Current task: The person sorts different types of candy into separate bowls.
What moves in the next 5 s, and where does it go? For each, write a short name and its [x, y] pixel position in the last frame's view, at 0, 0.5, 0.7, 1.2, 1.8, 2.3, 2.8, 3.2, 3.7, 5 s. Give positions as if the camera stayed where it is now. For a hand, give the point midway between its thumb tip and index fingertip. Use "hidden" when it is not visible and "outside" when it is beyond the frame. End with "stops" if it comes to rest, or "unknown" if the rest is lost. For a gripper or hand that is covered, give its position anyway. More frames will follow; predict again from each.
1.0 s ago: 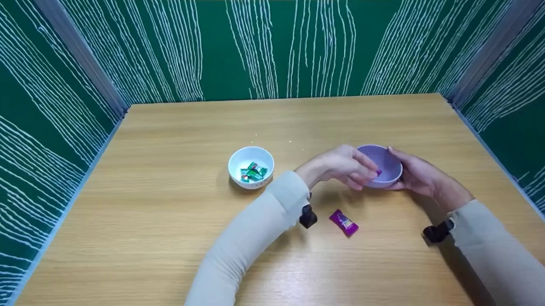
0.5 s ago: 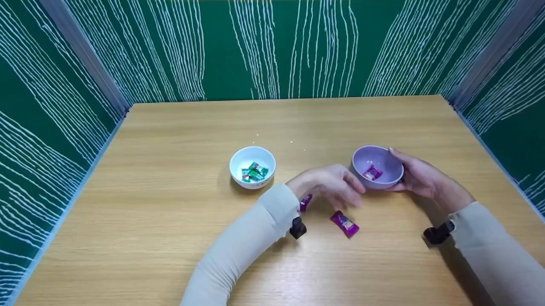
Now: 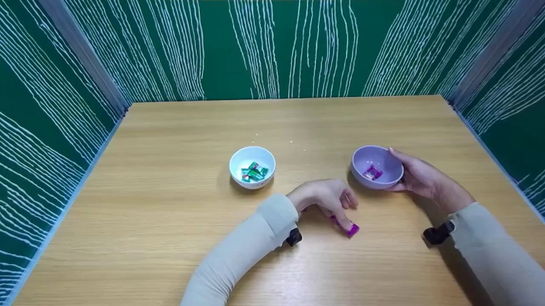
purple wrapped candy: [347, 226] [347, 225] [347, 226] [350, 218] [352, 211] [352, 206] [358, 194] [365, 179] [375, 170] [370, 171]
left hand: [364, 217] [354, 225] [354, 226] [360, 221] [366, 214] [365, 207] [372, 196] [380, 180] [388, 169] [380, 165]

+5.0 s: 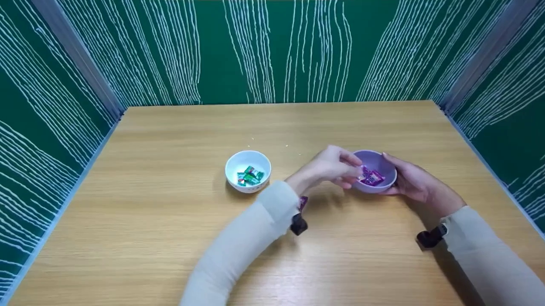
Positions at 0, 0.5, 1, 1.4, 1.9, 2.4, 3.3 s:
purple wrapped candy: [301, 204] [301, 204] [299, 203] [302, 203] [302, 203] [319, 201] [364, 168]
left hand: [373, 169] [328, 189] [317, 202] [317, 206] [318, 208] [332, 208] [375, 169]

